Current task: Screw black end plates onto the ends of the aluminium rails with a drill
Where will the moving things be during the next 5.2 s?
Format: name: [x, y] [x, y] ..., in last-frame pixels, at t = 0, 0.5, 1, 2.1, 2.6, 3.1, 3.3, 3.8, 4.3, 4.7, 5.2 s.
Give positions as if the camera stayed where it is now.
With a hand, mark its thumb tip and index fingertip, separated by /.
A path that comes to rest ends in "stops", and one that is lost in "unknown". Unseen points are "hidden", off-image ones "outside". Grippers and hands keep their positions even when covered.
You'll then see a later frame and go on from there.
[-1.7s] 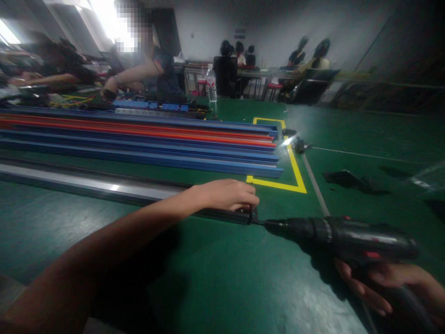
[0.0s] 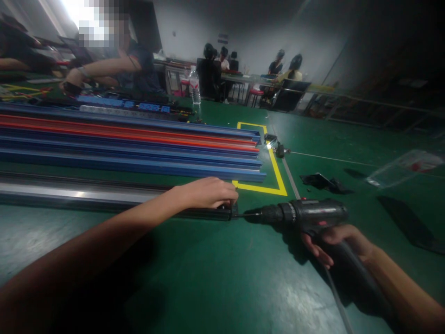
right hand: [329, 240]/[308, 242] [329, 244]/[309, 245] [329, 247]/[310, 247] stops

